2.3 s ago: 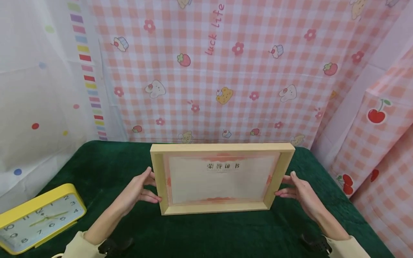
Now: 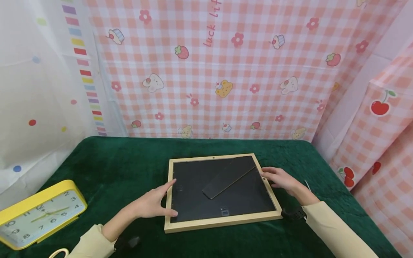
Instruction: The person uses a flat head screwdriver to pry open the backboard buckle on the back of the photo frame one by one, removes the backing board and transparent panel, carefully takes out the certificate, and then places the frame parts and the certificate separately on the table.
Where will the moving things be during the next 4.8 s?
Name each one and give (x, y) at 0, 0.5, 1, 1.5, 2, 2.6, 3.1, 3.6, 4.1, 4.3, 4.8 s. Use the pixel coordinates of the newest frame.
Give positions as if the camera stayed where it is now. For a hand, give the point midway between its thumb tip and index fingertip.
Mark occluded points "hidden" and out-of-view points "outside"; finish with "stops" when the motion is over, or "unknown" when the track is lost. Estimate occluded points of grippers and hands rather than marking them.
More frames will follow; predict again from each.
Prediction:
wooden photo frame: (221, 190) (222, 190) (221, 190) (217, 188) (220, 190) (223, 190) (223, 183) stops
yellow-handled screwdriver: (309, 188) (309, 188) (309, 188) (309, 188) (309, 188) (309, 188) (309, 188) (309, 188) (309, 188) (309, 188) (311, 200)
left hand: (178, 192) (179, 205) (176, 205) (161, 185) (165, 173) (181, 171) (187, 166) (187, 164) (187, 166) (186, 169) (186, 171)
right hand: (258, 169) (255, 158) (249, 154) (260, 161) (265, 177) (259, 180) (256, 183) (254, 184) (267, 186) (291, 190) (309, 205)

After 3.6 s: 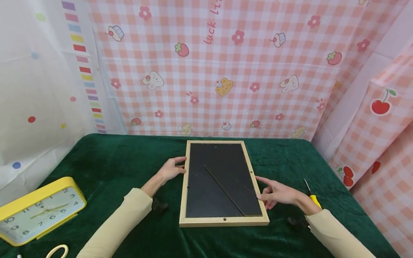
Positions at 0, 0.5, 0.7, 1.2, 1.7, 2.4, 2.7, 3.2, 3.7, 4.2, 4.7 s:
yellow-handled screwdriver: (312, 196) (312, 196) (312, 196) (309, 199) (295, 172) (240, 158) (221, 165) (213, 177) (210, 180) stops
left hand: (186, 162) (187, 164) (186, 167) (186, 169) (186, 169) (186, 169) (186, 169) (186, 169) (185, 174) (184, 191) (184, 192)
right hand: (253, 183) (267, 184) (291, 189) (308, 203) (297, 169) (248, 147) (227, 155) (218, 167) (215, 172) stops

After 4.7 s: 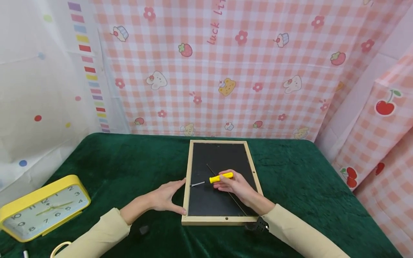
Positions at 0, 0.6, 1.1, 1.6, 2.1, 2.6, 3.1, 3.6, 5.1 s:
wooden photo frame: (223, 180) (223, 180) (223, 180) (223, 180) (223, 180) (223, 180) (223, 180) (223, 180) (220, 188)
yellow-handled screwdriver: (213, 180) (210, 179) (209, 178) (208, 177) (202, 173) (192, 170) (188, 168) (193, 168) (249, 169)
left hand: (187, 191) (187, 191) (186, 196) (188, 207) (188, 207) (188, 207) (187, 207) (186, 206) (196, 212)
right hand: (218, 173) (214, 173) (213, 172) (212, 171) (203, 167) (190, 163) (185, 161) (190, 161) (250, 159)

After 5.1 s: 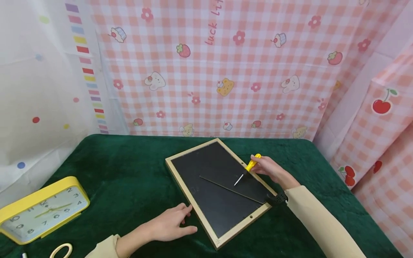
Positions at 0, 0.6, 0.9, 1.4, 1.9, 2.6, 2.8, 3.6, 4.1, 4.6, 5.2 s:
yellow-handled screwdriver: (248, 169) (282, 190) (282, 200) (280, 201) (273, 181) (262, 166) (263, 166) (221, 166) (199, 180) (198, 182) (197, 183)
left hand: (195, 212) (175, 158) (173, 156) (172, 160) (166, 179) (169, 211) (169, 213) (174, 183) stops
right hand: (248, 159) (280, 178) (280, 187) (280, 186) (273, 171) (261, 158) (261, 157) (226, 158) (204, 173) (202, 175) (201, 177)

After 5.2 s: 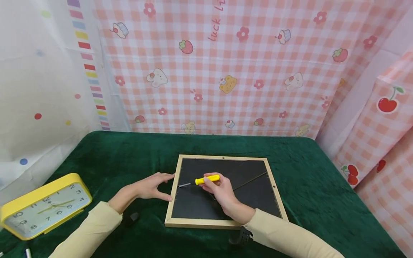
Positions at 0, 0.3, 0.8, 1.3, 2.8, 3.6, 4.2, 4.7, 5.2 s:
yellow-handled screwdriver: (199, 181) (199, 182) (199, 181) (196, 179) (178, 171) (175, 171) (181, 171) (202, 160) (194, 174)
left hand: (175, 183) (175, 184) (173, 206) stops
right hand: (203, 175) (203, 177) (202, 174) (199, 173) (176, 165) (171, 165) (178, 164) (201, 154) (196, 166)

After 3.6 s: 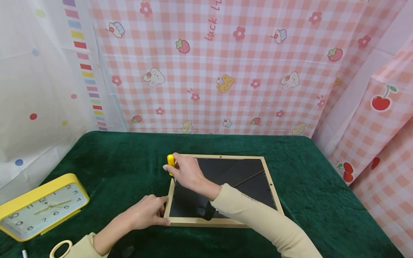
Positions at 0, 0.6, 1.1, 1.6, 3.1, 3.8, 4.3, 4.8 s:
yellow-handled screwdriver: (172, 171) (178, 170) (199, 159) (192, 173) (173, 170) (188, 169) (247, 164) (275, 182)
left hand: (172, 209) (172, 207) (171, 208) (171, 208) (171, 208) (170, 207) (169, 192) (175, 159)
right hand: (168, 165) (176, 163) (198, 153) (193, 165) (170, 164) (187, 162) (245, 153) (271, 172)

